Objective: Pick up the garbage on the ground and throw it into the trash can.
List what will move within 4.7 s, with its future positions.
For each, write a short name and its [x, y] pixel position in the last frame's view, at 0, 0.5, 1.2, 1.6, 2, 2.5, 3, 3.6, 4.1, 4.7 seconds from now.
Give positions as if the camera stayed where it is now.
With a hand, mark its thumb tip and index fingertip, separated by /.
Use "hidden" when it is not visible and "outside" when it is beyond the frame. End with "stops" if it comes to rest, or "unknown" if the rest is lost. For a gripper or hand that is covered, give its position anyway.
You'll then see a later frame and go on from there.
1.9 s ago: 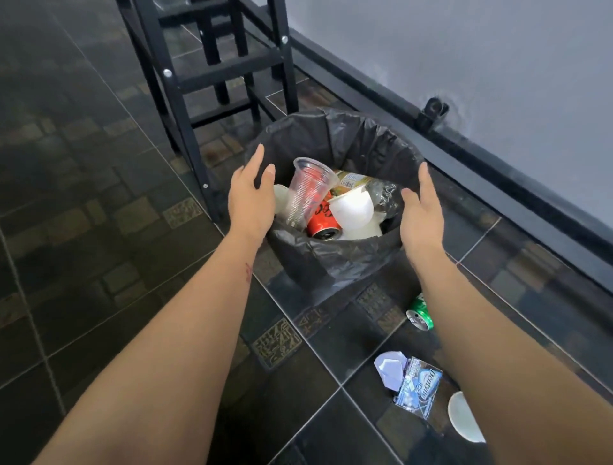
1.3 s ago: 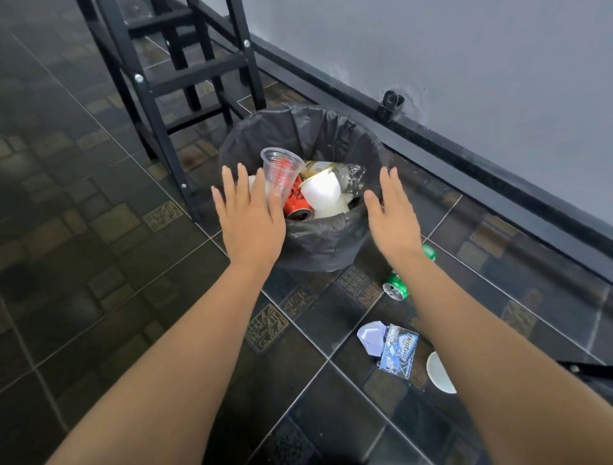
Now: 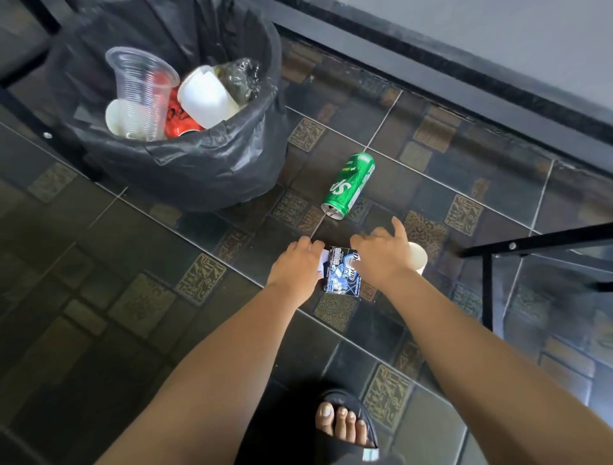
crumpled pale lilac paper: [323, 262] [316, 225] [152, 73] [169, 107] [184, 136] stops
blue printed wrapper: [342, 271] [350, 227] [229, 40] [201, 67] [201, 67] [201, 67] [201, 67] [201, 67] [201, 67] hidden
green soda can: [349, 185] [349, 185] [349, 185] [349, 185] [349, 185] [349, 185] [355, 175] [356, 133] outside [92, 49]
white paper cup: [416, 258] [416, 258] [416, 258] [416, 258] [416, 258] [397, 277] [392, 214] [403, 186] [323, 27] [187, 30]
left hand: [319, 267]/[320, 240] [311, 237]/[306, 210] [154, 104]/[128, 56] [163, 106]/[151, 88] [291, 167]/[278, 128] [353, 222]/[340, 185] [355, 203]/[354, 170] [350, 168]/[348, 124] [243, 38]/outside [97, 65]/[84, 40]
right hand: [354, 253]/[354, 243] [371, 216]/[372, 214] [251, 46]/[249, 32] [231, 91]/[234, 66] [323, 174]/[334, 141] [398, 283]/[406, 251] [389, 220]/[402, 193] [395, 194]/[427, 164] [312, 46]/outside [187, 44]/outside

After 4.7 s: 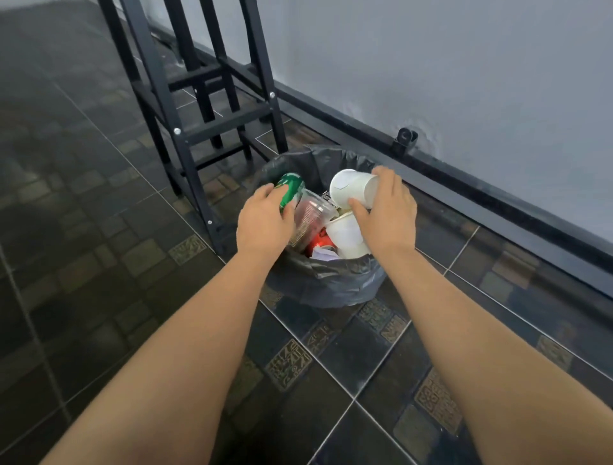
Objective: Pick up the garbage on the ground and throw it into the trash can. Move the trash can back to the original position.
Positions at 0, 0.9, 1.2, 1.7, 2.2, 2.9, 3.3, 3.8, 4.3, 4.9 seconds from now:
trash can with black liner: [321, 225] [329, 225] [329, 226] [365, 187] hidden hidden hidden hidden hidden hidden
crumpled pale lilac paper: [325, 254] [325, 256] [326, 258] [363, 264] hidden hidden hidden hidden hidden hidden
green soda can: [286, 190] [291, 194] [292, 194] [306, 93] hidden hidden hidden hidden hidden hidden
white paper cup: [353, 189] [341, 196] [341, 197] [400, 110] hidden hidden hidden hidden hidden hidden
left hand: [289, 201]/[282, 183] [261, 196]/[265, 187] [263, 198]/[264, 185] [255, 129]/[254, 119] unknown
right hand: [352, 198]/[376, 171] [392, 196]/[401, 176] [395, 205]/[403, 180] [506, 151]/[514, 102] unknown

